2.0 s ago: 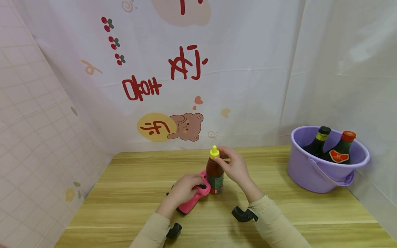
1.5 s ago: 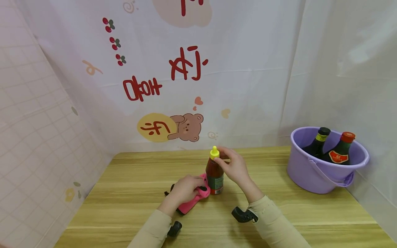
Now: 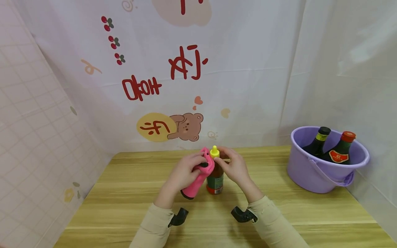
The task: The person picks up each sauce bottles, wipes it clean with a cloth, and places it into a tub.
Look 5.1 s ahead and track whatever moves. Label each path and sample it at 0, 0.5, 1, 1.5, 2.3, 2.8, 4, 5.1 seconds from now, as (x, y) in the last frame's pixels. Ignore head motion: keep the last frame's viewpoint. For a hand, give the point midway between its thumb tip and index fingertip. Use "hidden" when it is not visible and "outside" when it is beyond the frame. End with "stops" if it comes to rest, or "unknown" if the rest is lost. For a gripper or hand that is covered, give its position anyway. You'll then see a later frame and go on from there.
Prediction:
pink cloth with black trim: (199, 176) (198, 184) (196, 189) (195, 196) (194, 198) (193, 197) (189, 179) (204, 176)
left hand: (204, 168) (203, 175) (201, 180) (201, 186) (201, 191) (198, 190) (193, 170) (209, 166)

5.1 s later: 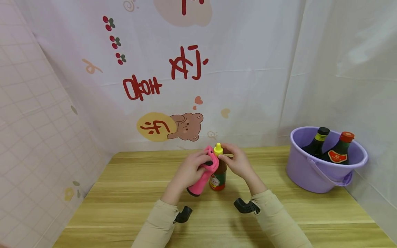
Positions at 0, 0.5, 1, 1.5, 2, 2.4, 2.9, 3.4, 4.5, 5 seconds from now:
pink cloth with black trim: (204, 175) (203, 180) (202, 184) (201, 189) (200, 192) (199, 195) (197, 195) (190, 185) (207, 174) (207, 182)
left hand: (210, 165) (209, 171) (208, 175) (206, 180) (206, 184) (205, 187) (206, 190) (196, 174) (210, 166) (208, 170)

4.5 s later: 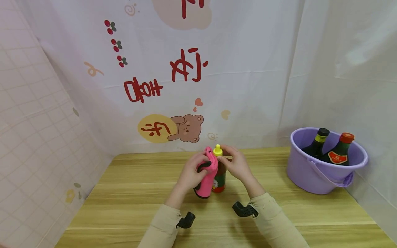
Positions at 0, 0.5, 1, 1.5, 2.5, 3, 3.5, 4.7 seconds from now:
pink cloth with black trim: (207, 175) (207, 183) (206, 189) (205, 194) (200, 191) (196, 184) (195, 172) (203, 177)
left hand: (210, 167) (208, 172) (206, 177) (205, 182) (199, 179) (194, 173) (192, 161) (202, 165)

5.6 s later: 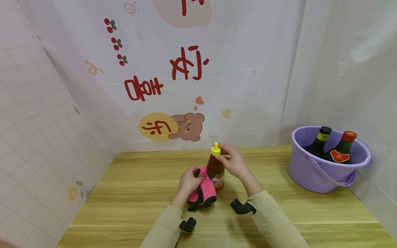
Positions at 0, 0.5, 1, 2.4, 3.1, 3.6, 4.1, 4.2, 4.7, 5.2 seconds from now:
pink cloth with black trim: (203, 189) (202, 189) (194, 168) (206, 171) (204, 177) (204, 183) (204, 188) (204, 189) (203, 190) (196, 183)
left hand: (203, 177) (201, 177) (191, 154) (204, 157) (202, 164) (202, 171) (203, 175) (202, 176) (203, 177) (195, 169)

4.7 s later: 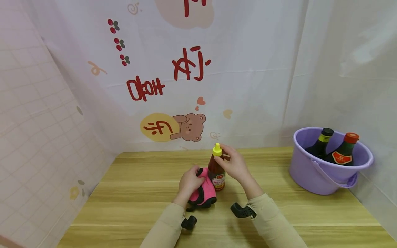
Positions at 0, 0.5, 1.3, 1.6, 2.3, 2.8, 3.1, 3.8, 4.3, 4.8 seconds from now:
pink cloth with black trim: (203, 190) (197, 184) (201, 167) (206, 168) (205, 173) (203, 179) (204, 181) (203, 188) (202, 190) (200, 190)
left hand: (204, 177) (196, 170) (200, 153) (204, 153) (204, 159) (202, 165) (202, 169) (202, 175) stops

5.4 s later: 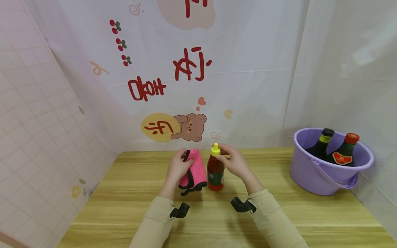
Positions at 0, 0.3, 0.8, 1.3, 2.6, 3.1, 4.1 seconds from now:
pink cloth with black trim: (194, 172) (200, 167) (206, 169) (206, 172) (204, 183) (204, 188) (202, 191)
left hand: (193, 158) (198, 154) (205, 155) (205, 158) (203, 171) (204, 175) (203, 179)

